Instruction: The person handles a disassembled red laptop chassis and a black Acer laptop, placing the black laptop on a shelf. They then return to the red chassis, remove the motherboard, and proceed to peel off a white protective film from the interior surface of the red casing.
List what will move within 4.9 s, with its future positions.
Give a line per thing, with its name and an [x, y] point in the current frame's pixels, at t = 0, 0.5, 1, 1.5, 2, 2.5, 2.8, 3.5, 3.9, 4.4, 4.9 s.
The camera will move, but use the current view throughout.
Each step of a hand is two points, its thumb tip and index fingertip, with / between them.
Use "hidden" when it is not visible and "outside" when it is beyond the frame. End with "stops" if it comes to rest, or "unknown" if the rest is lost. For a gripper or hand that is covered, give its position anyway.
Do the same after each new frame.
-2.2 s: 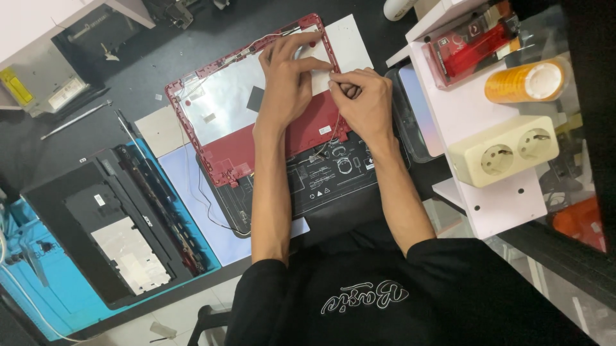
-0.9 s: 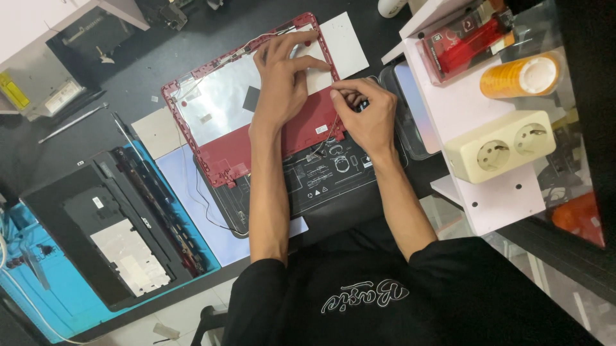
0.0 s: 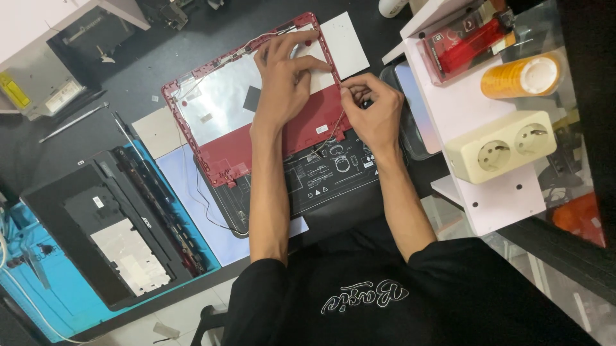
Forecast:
left hand: [302, 79]/[329, 70] [318, 74]/[328, 70] [332, 72]/[322, 69] [332, 74]/[318, 69] [330, 76]/[318, 69] [329, 79]/[318, 69] [330, 80]/[319, 69] [331, 79]/[315, 69] [336, 79]/[318, 69] [337, 79]/[318, 68] [338, 87]/[320, 70]
right hand: [345, 89]/[346, 85] [349, 87]/[350, 80] [349, 85]/[350, 78] [348, 87]/[347, 82] [341, 92]/[340, 85] [338, 96]/[337, 86] [338, 96]/[337, 86] [348, 92]/[345, 86] [350, 95]/[348, 88] [346, 106]/[346, 94] [348, 110]/[347, 100]

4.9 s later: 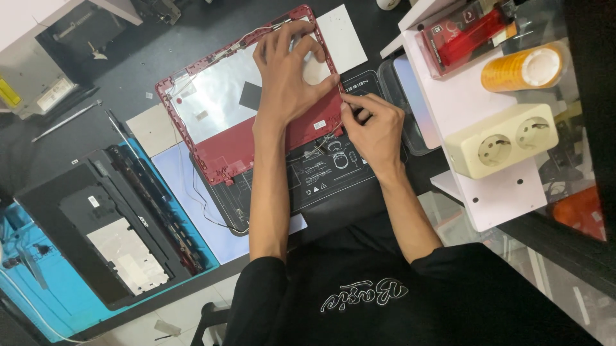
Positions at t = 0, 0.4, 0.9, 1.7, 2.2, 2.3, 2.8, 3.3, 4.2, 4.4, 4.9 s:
thin grey laptop cable: [344, 112] [345, 112] [346, 113] [329, 127] [347, 130] [352, 128] stops
left hand: [335, 81]/[316, 63] [336, 86]/[317, 62] [337, 87]/[316, 64] [336, 88]/[316, 66] [336, 88]/[316, 66] [336, 88]/[316, 66] [335, 92]/[317, 66] [337, 95]/[317, 67] [341, 106]/[319, 63] [341, 108]/[320, 64] [342, 111]/[320, 64]
right hand: [345, 104]/[344, 94] [347, 104]/[347, 95] [348, 103]/[356, 97] [324, 137]/[334, 125] [347, 139]/[351, 126] [354, 136]/[355, 125] [359, 130]/[359, 121] [359, 128]/[359, 120] [354, 133]/[354, 120] [353, 133]/[353, 122] [360, 131]/[357, 122]

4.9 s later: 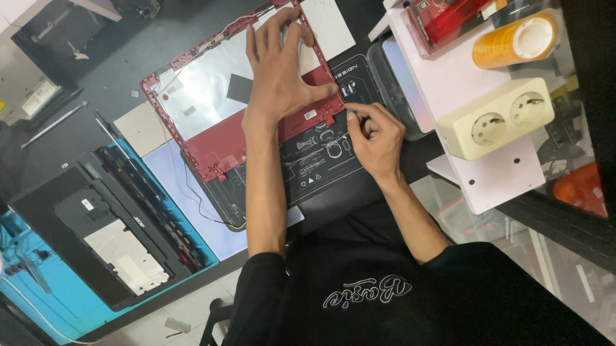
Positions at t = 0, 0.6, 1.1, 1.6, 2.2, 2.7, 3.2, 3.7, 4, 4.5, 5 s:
right hand: [352, 114]/[349, 104] [355, 110]/[353, 102] [360, 108]/[358, 102] [354, 112]/[353, 103] [347, 101]/[350, 100] [343, 99]/[349, 101] [345, 98]/[354, 105] [344, 100]/[354, 104] [347, 93]/[354, 97] [345, 102]/[352, 105] [344, 116]/[344, 104]

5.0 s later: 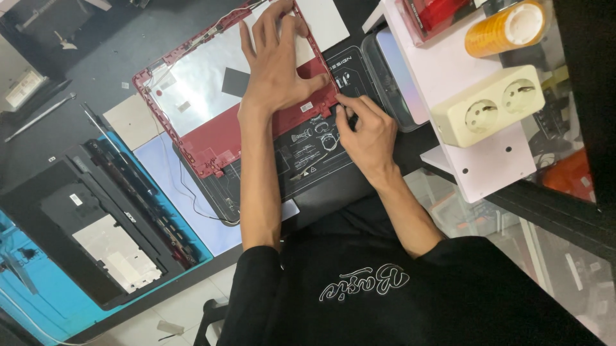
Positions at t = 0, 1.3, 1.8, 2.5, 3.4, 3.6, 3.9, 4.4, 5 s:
thin grey laptop cable: [338, 104] [322, 119] [321, 121] [323, 120] [324, 110] [325, 110] [322, 110] [317, 113] [309, 110]
left hand: [324, 84]/[302, 33] [324, 91]/[298, 35] [324, 80]/[298, 32] [326, 84]/[299, 34] [331, 115]/[316, 108] [326, 119]/[323, 109] [318, 118]/[320, 110] [312, 123]/[317, 115] [304, 111]/[306, 108]
right hand: [340, 108]/[340, 95] [329, 129]/[330, 98] [328, 131]/[328, 99] [330, 129]/[330, 100] [347, 130]/[338, 103] [346, 130]/[338, 101] [343, 110]/[344, 85] [333, 87]/[330, 76] [328, 90]/[323, 77]

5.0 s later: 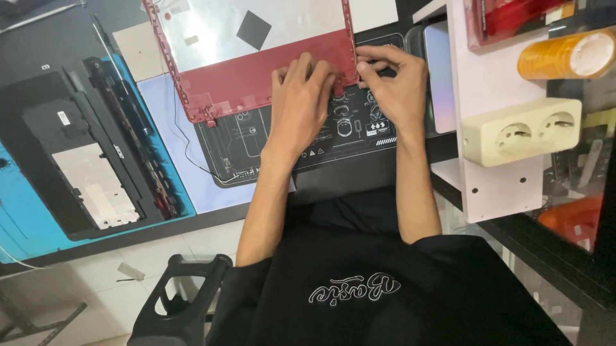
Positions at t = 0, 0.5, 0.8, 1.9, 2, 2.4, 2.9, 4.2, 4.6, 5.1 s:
left hand: [331, 79]/[334, 77] [344, 71]/[337, 70] [342, 71]/[337, 69] [327, 73]/[319, 75] [327, 71]/[319, 72] [325, 70]/[317, 72] [326, 78]/[320, 75] [322, 72]/[324, 74] [319, 80]/[320, 79] [322, 91]/[322, 80]
right hand: [360, 64]/[358, 47] [360, 64]/[357, 47] [360, 64]/[357, 49] [347, 73]/[349, 50] [346, 73]/[348, 51] [346, 73]/[349, 51] [349, 75]/[339, 70] [352, 77]/[339, 72] [349, 71]/[346, 67] [351, 75]/[340, 70]

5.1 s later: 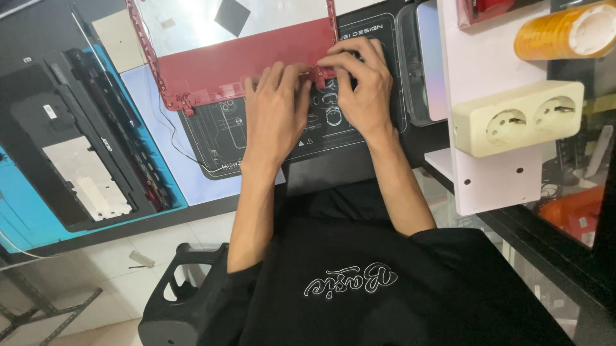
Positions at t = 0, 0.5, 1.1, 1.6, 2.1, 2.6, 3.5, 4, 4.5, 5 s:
thin grey laptop cable: [309, 74] [305, 87] [309, 95] [310, 79] [309, 79] [317, 92] [313, 92] [306, 89] stops
left hand: [306, 83]/[305, 72] [302, 104]/[296, 102] [297, 84]/[292, 78] [313, 91]/[310, 83] [306, 92]/[302, 86] [318, 107]/[317, 101] [314, 110]/[313, 104] [298, 96]/[295, 91] [295, 87]/[292, 81] [297, 87]/[293, 83]
right hand: [336, 65]/[324, 60] [323, 78]/[318, 67] [321, 80]/[318, 70] [322, 78]/[318, 67] [322, 79]/[321, 64] [330, 78]/[317, 67] [334, 81]/[317, 78] [330, 80]/[317, 79] [318, 94]/[317, 82] [318, 93]/[321, 72]

